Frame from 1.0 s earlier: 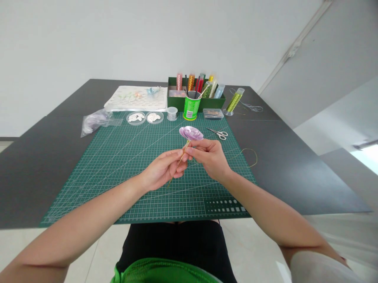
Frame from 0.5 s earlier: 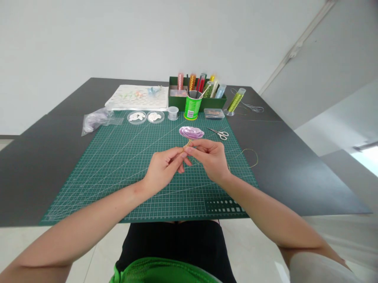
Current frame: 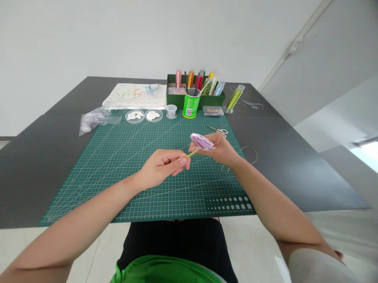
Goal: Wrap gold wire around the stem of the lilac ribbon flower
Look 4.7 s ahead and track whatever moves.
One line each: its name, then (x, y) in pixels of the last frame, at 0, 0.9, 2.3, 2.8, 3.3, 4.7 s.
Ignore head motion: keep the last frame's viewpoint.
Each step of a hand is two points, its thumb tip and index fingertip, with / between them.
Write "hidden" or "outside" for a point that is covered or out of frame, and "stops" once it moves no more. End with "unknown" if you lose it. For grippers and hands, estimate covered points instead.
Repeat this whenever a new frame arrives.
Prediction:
lilac ribbon flower with stem: (201, 143) (195, 147) (189, 135) (197, 139) (198, 141) (182, 124)
thin gold wire: (226, 167) (240, 150) (232, 154) (228, 164) (228, 164) (200, 159)
left hand: (190, 159)/(186, 172) (184, 160)/(178, 172) (184, 151)/(183, 164) (185, 153)/(190, 162) (187, 155)/(189, 159) (182, 141)/(178, 153)
right hand: (188, 153)/(189, 153) (191, 157)/(190, 162) (185, 152)/(181, 143) (183, 150)/(187, 148) (181, 149)/(191, 152) (188, 139)/(188, 144)

